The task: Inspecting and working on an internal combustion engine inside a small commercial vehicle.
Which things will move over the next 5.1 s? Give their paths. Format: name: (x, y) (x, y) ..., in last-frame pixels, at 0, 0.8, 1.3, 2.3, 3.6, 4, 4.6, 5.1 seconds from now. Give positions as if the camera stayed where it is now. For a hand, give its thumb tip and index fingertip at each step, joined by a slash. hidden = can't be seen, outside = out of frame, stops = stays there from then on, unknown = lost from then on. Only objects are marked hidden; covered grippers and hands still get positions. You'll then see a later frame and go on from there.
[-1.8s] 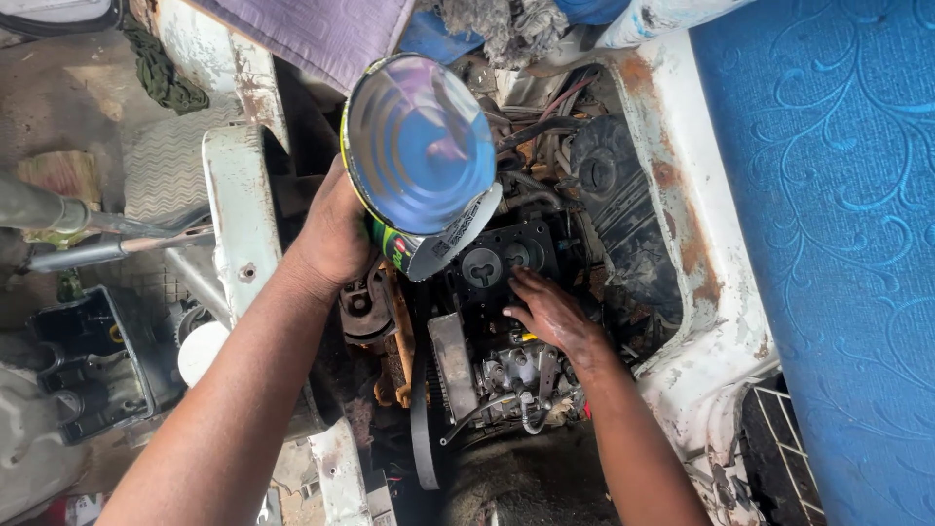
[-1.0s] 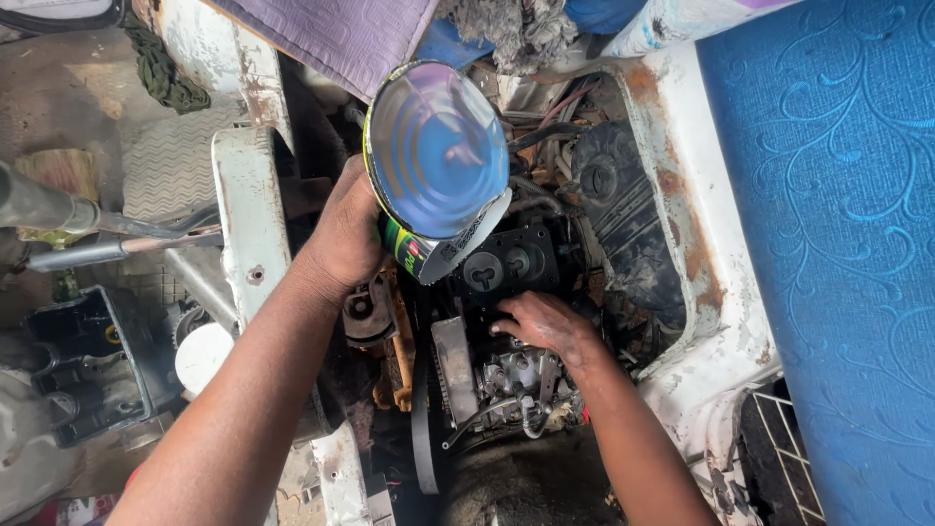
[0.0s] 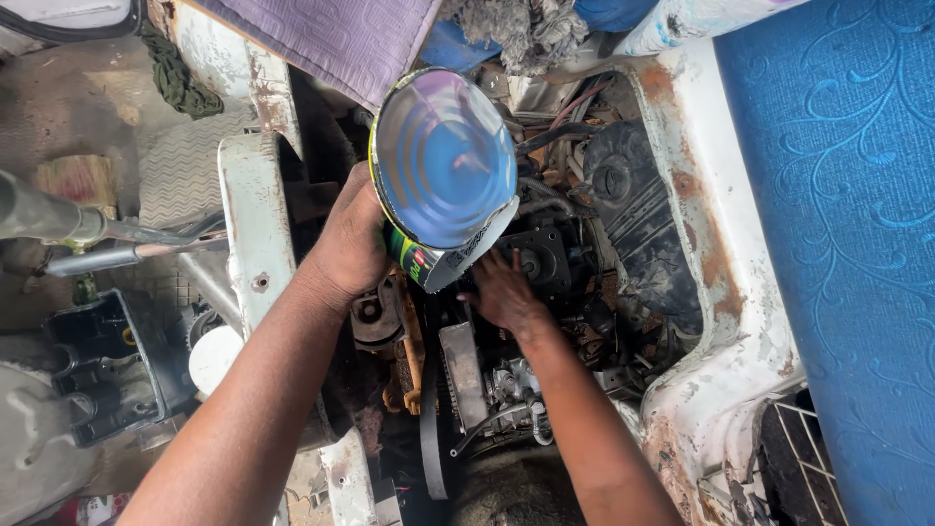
green-labelled tin can with attached open lid: (435, 218) (415, 216) (412, 216) (420, 215) (441, 220) (426, 211) (412, 199) (424, 209)
left hand: (405, 178)/(443, 179) (378, 169)/(411, 152) (376, 170)/(408, 151) (383, 169)/(415, 146) (411, 176)/(452, 193) (392, 162)/(433, 150) (379, 154)/(426, 146) (392, 161)/(435, 164)
right hand: (462, 297)/(473, 255) (498, 354)/(501, 339) (493, 349)/(498, 322) (504, 318)/(496, 297) (417, 335)/(456, 237) (389, 340)/(446, 222) (417, 365)/(438, 251) (409, 352)/(432, 255)

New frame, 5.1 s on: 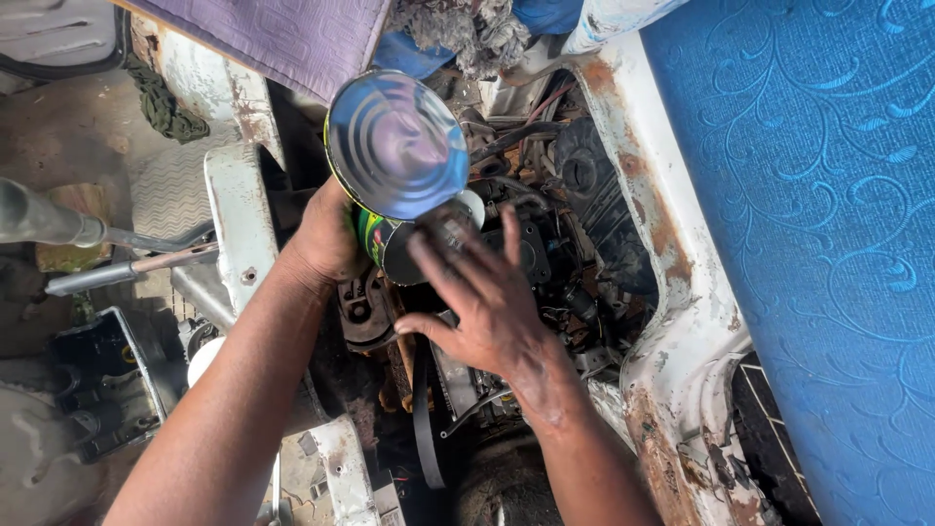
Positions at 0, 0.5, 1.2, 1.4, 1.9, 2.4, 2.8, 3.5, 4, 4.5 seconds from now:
right hand: (394, 335)/(409, 243) (481, 311)/(444, 234) (460, 310)/(464, 263) (456, 324)/(451, 279) (477, 313)/(475, 268) (479, 290)/(481, 247) (490, 301)/(492, 274) (487, 313)/(490, 281) (498, 287)/(516, 242) (482, 285)/(497, 256)

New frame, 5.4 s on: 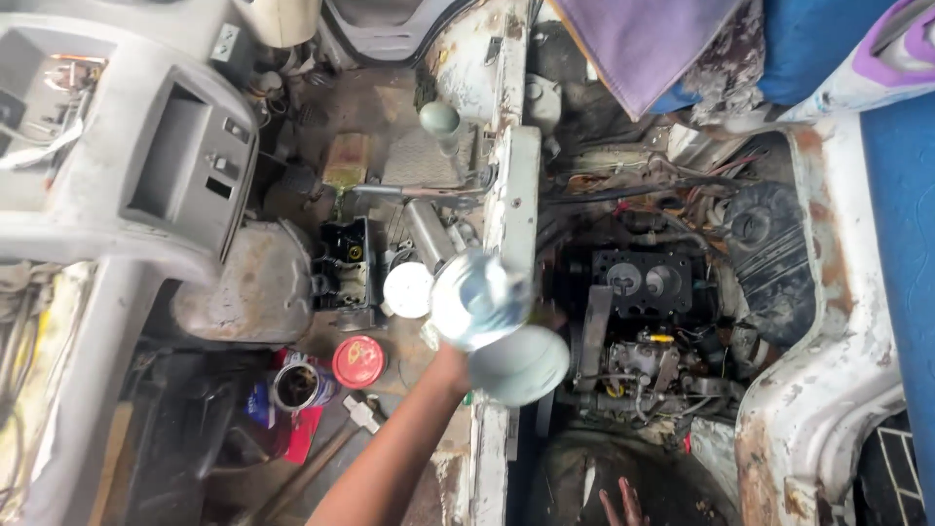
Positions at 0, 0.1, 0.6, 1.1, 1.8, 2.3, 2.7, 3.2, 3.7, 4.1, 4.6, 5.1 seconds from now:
green-labelled tin can with attached open lid: (504, 345) (453, 398) (421, 495) outside outside outside outside outside (376, 474) (405, 427) (411, 441) (410, 446)
left hand: (469, 303)/(502, 297) (420, 365)/(456, 357) (377, 494)/(432, 483) outside outside outside outside outside/(309, 522) (363, 482)/(353, 465) (398, 441)/(387, 427) (414, 446)/(403, 436) (665, 480)/(651, 454)
right hand: (603, 516)/(597, 486) outside/(599, 502) outside outside outside outside outside outside/(632, 523) outside outside outside outside

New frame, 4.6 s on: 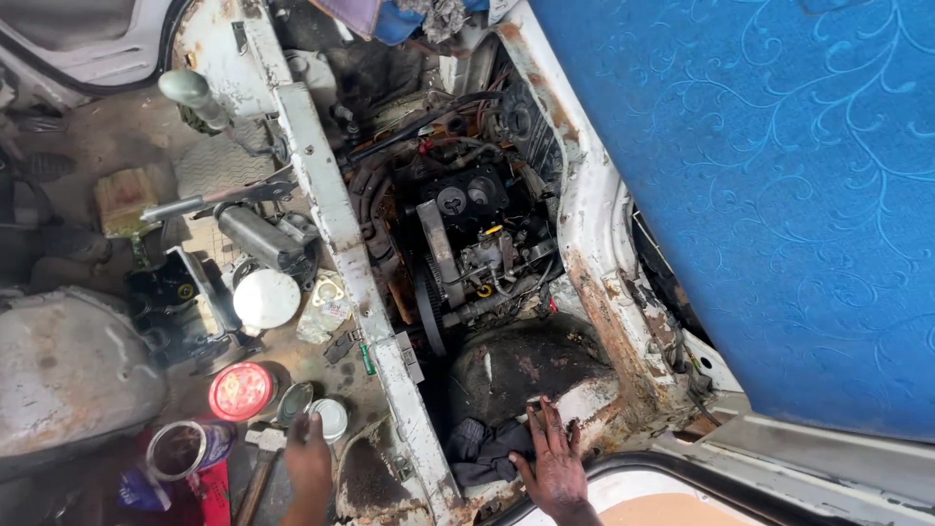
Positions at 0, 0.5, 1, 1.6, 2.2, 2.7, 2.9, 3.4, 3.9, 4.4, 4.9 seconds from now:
oil dipstick with yellow handle: (484, 289) (484, 289) (493, 308) (467, 391) (455, 428) (452, 444) (439, 446) (325, 363) (362, 147) (359, 169) (374, 175)
left hand: (320, 413)/(308, 415) (525, 322)/(512, 312) (528, 323)/(509, 310) (482, 413)/(479, 388) (240, 474)/(264, 455) (235, 483)/(257, 470) (221, 491)/(244, 479) (136, 465)/(149, 474) (223, 190)/(230, 179) (272, 157)/(277, 153) (291, 161)/(294, 158)
right hand: (513, 452)/(534, 403) (524, 456)/(530, 422) (527, 464)/(528, 432) (525, 471)/(548, 416) (598, 490)/(591, 443) (613, 455)/(606, 442) (633, 441)/(637, 441) (602, 401)/(601, 392) (563, 269)/(541, 272) (469, 205)/(479, 205) (465, 217)/(480, 217)

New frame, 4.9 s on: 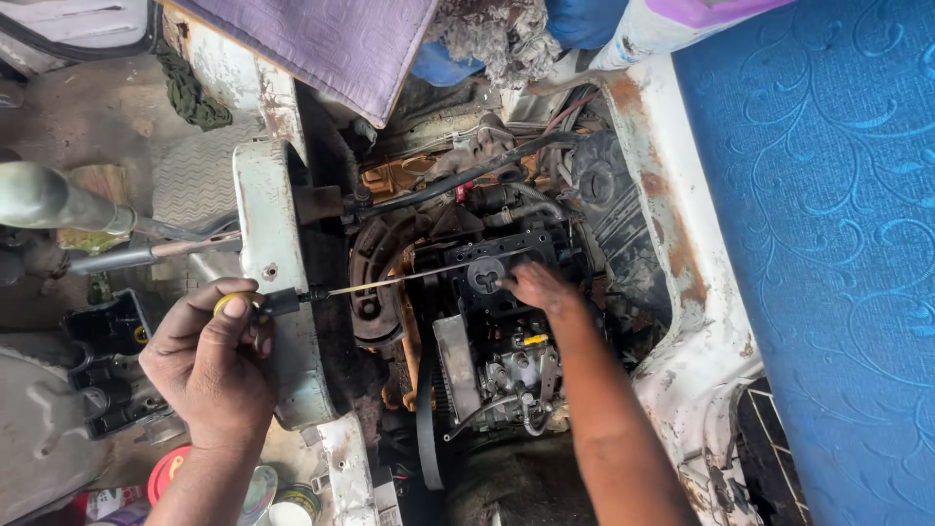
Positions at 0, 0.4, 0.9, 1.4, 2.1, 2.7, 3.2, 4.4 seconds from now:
oil dipstick with yellow handle: (380, 283) (389, 281) (394, 285) (378, 282) (394, 296) (372, 316) (383, 300) (405, 290)
left hand: (237, 300)/(245, 288) (254, 298)/(259, 286) (249, 305)/(256, 291) (236, 305)/(245, 292) (266, 323)/(273, 306) (250, 340)/(255, 323) (261, 326)/(267, 308) (280, 318)/(292, 306)
right hand: (500, 282)/(519, 281) (531, 306)/(542, 287) (500, 288)/(529, 286) (529, 298)/(538, 277) (590, 246)/(559, 255) (583, 247)/(547, 246) (494, 278)/(522, 277) (604, 389)/(566, 361)

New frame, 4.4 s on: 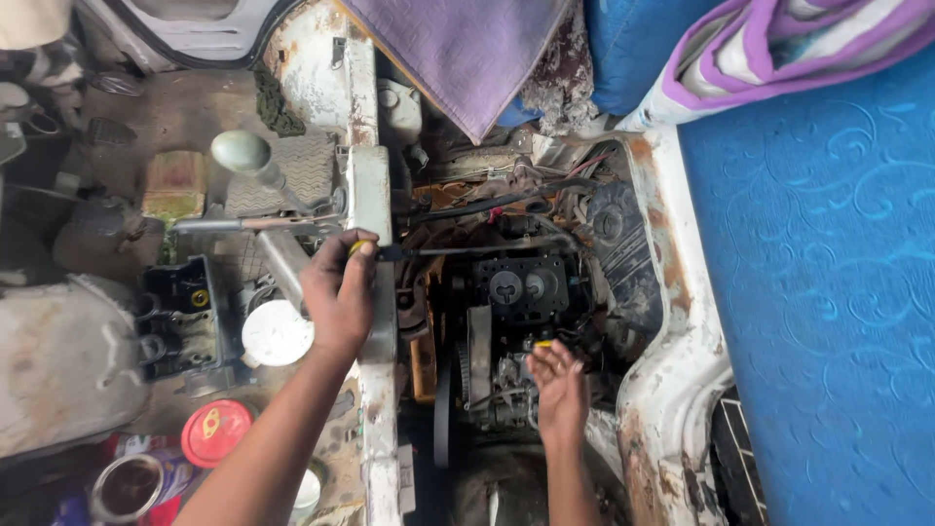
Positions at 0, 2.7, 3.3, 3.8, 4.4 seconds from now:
oil dipstick with yellow handle: (446, 251) (280, 428) stops
left hand: (367, 246)/(374, 241) outside outside outside outside

